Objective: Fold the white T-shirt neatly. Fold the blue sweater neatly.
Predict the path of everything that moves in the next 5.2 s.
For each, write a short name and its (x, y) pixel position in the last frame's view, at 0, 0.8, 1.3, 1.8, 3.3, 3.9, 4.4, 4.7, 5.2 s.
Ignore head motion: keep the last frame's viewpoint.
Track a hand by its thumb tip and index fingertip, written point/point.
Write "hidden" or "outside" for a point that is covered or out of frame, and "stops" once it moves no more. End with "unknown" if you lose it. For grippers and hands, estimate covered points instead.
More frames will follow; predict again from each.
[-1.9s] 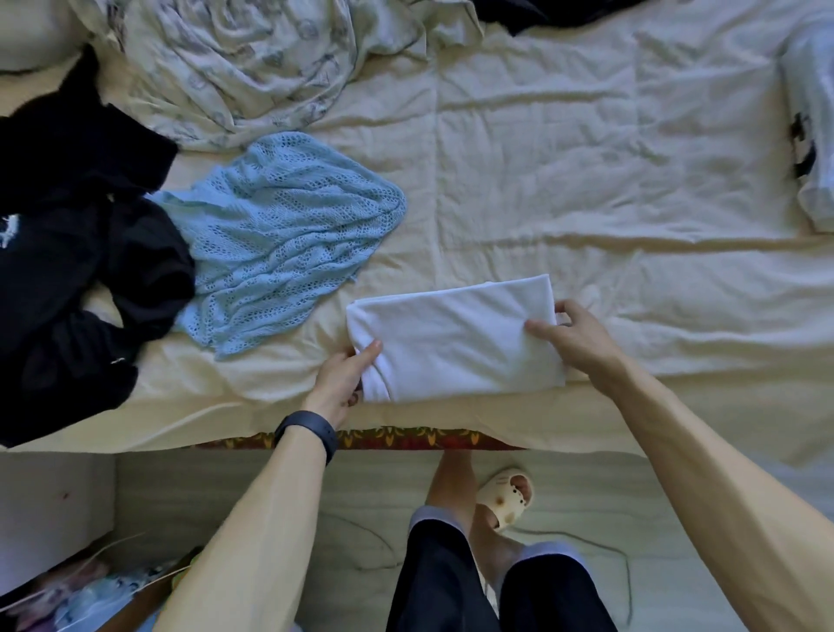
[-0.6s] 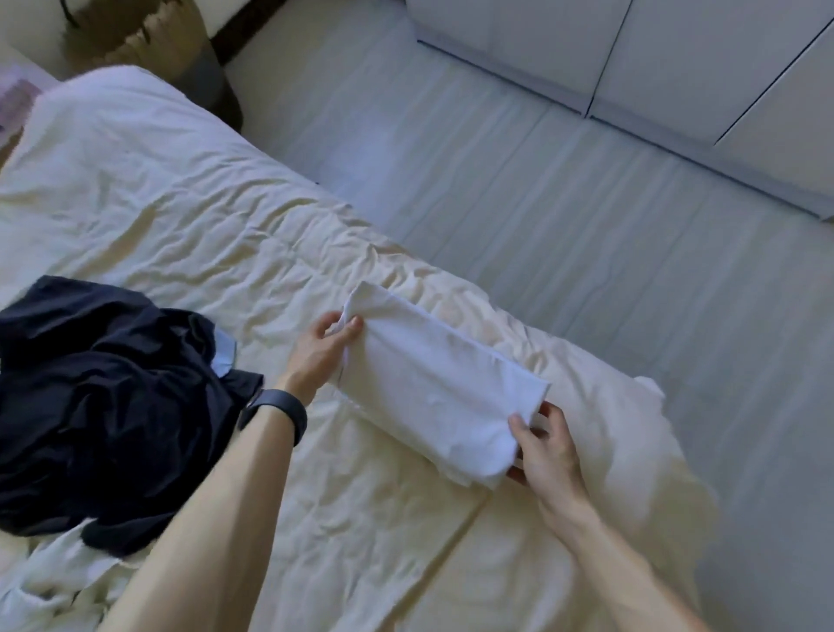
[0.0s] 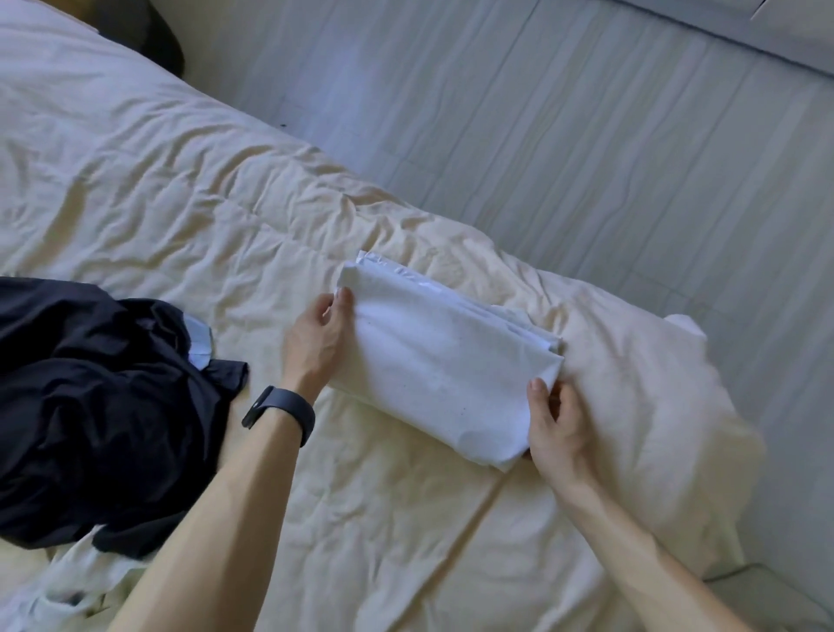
folded white T-shirt: (446, 360) (438, 342) (438, 336) stops
left hand: (342, 285)/(350, 305) (424, 336)/(411, 284) (427, 334)/(414, 281) (357, 544)/(340, 471) outside outside outside unknown
right hand: (535, 378)/(530, 391) (439, 379)/(453, 329) (433, 385)/(457, 329) (507, 565)/(486, 503) outside outside outside unknown

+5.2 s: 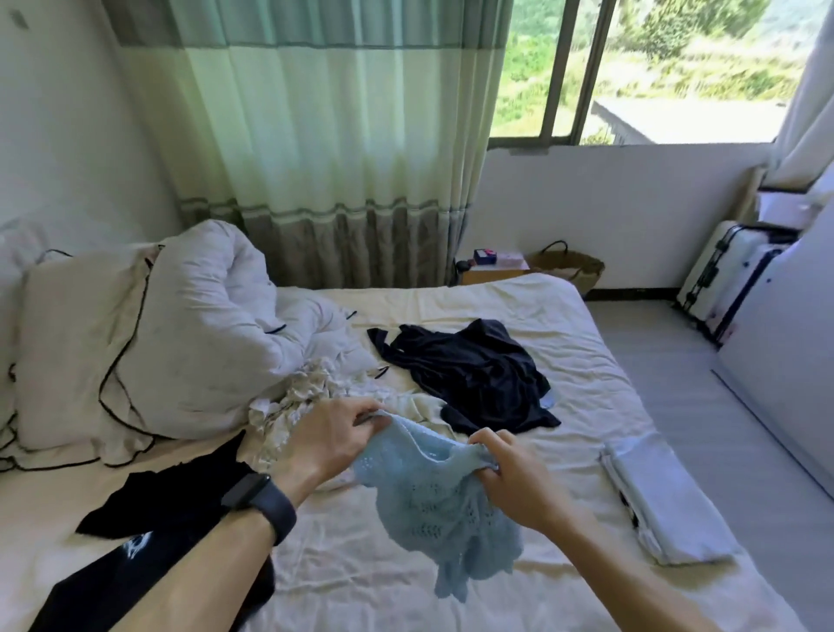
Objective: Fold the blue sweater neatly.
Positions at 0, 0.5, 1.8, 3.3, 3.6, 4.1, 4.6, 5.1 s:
light blue knit sweater: (437, 502) (441, 477) (416, 533) (454, 548) (513, 593) (511, 558) (451, 585) (521, 621)
left hand: (388, 409)/(393, 412) (493, 276)/(496, 280) (373, 508)/(344, 517) (317, 397)/(371, 382) (540, 527)/(520, 521) (393, 415)/(426, 428) (409, 438)/(406, 443) (577, 474)/(559, 414)
right hand: (478, 467)/(468, 450) (489, 356)/(491, 331) (498, 390)/(510, 368) (671, 482)/(660, 497) (613, 415)/(624, 453) (761, 505)/(775, 497) (659, 481)/(663, 465) (541, 393)/(528, 392)

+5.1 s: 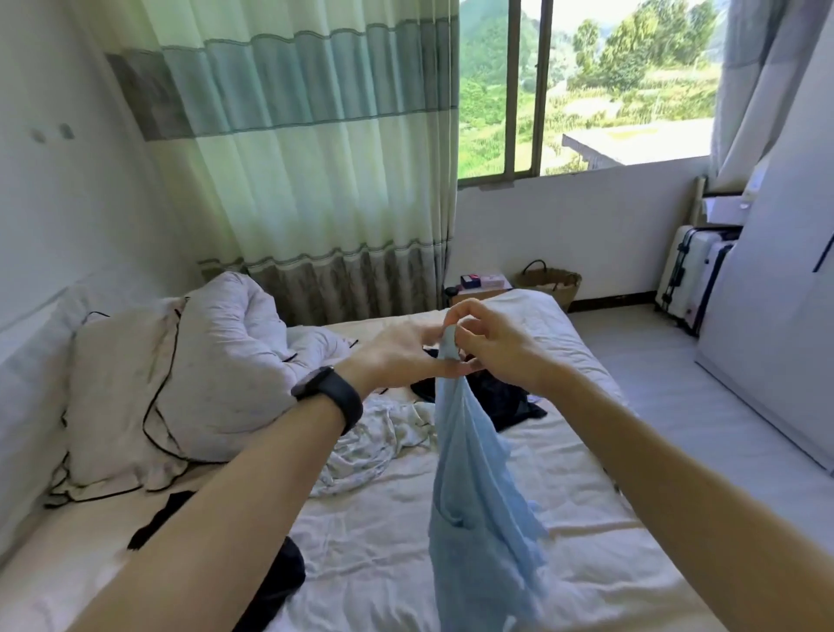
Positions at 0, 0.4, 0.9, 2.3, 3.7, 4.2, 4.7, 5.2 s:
light blue knit sweater: (480, 502) (481, 442) (454, 437) (336, 561) (369, 573) (464, 616) outside outside
left hand: (476, 365)/(472, 341) (466, 273)/(455, 290) (348, 276)/(343, 289) (255, 418)/(262, 403) (241, 498)/(232, 491) (263, 544)/(272, 520) outside (352, 630)/outside
right hand: (456, 327)/(448, 327) (525, 418)/(542, 420) (568, 314)/(579, 321) (424, 495)/(437, 482) (513, 438)/(516, 432) (671, 448)/(661, 437) (727, 585)/outside (691, 531)/(709, 551)

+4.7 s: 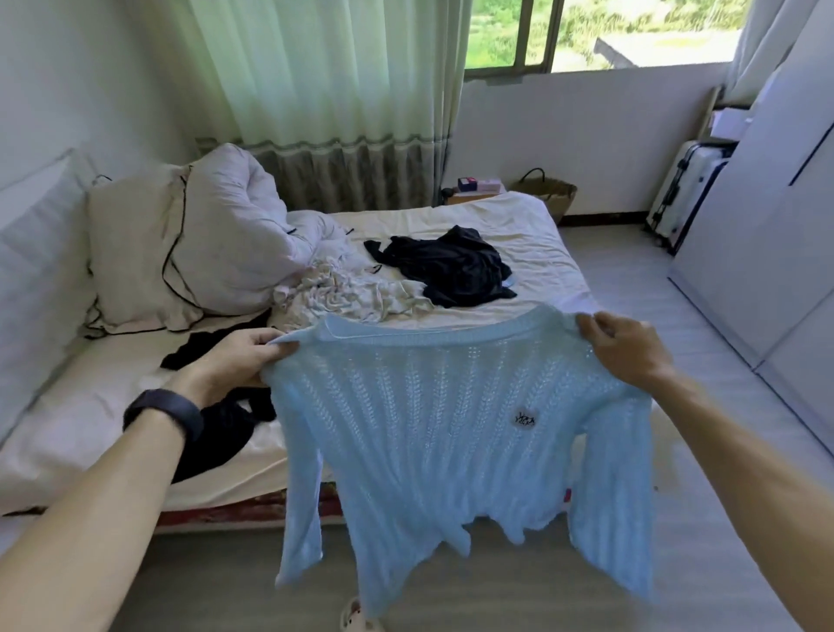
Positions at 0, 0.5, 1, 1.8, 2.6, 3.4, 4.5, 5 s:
light blue knit sweater: (450, 437) (461, 444) (439, 342) (445, 379) (440, 367) (441, 374) stops
left hand: (299, 345)/(303, 351) (337, 351)/(332, 355) (357, 278)/(356, 282) (412, 333)/(404, 319) (413, 466)/(408, 429) (384, 447)/(384, 444) (417, 442)/(421, 441) (414, 474)/(420, 470)
right hand: (581, 319)/(602, 348) (577, 310)/(588, 327) (517, 246)/(525, 257) (469, 327)/(477, 314) (497, 440)/(508, 420) (524, 450)/(522, 441) (486, 445)/(485, 439) (508, 472)/(501, 467)

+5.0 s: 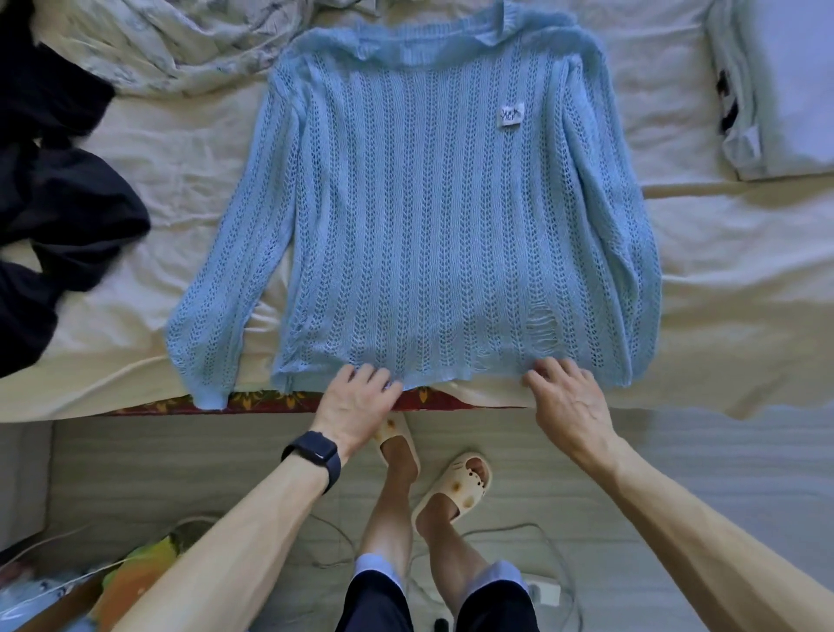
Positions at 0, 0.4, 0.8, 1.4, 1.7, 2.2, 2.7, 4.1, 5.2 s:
light blue knit sweater: (437, 208) (434, 213) (446, 201) (477, 113) (498, 124) (518, 127) (603, 72) outside (435, 189)
left hand: (373, 399)/(386, 392) (464, 329)/(464, 275) (514, 254)/(499, 226) (599, 219)/(592, 195) (641, 227)/(587, 231) (644, 287)/(626, 283) (801, 99)/(784, 77) outside (308, 302)/(308, 284)
right hand: (547, 397)/(536, 387) (504, 327)/(515, 281) (622, 302)/(629, 307) outside outside (778, 124)/(807, 91) outside outside (456, 289)/(474, 272)

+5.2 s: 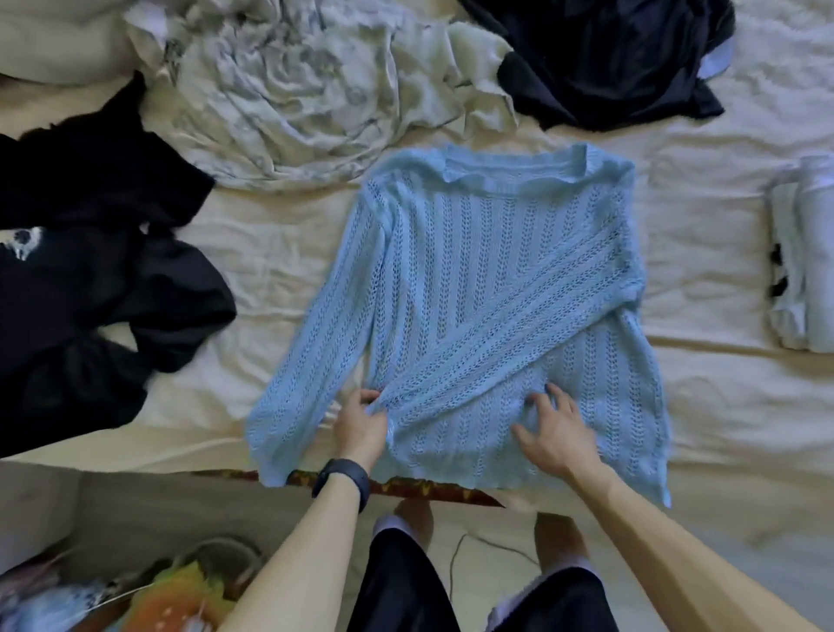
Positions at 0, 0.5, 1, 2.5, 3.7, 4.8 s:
light blue knit sweater: (502, 319) (489, 318) (526, 306) (517, 313) (509, 310) (522, 312)
left hand: (376, 412)/(379, 399) (450, 363)/(441, 332) (634, 207)/(604, 192) (538, 361)/(528, 323) (455, 148)/(442, 124) (289, 412)/(273, 420)
right hand: (513, 420)/(528, 397) (590, 340)/(594, 342) (630, 279)/(621, 289) (596, 251)/(616, 216) (588, 161)/(607, 147) (358, 383)/(374, 339)

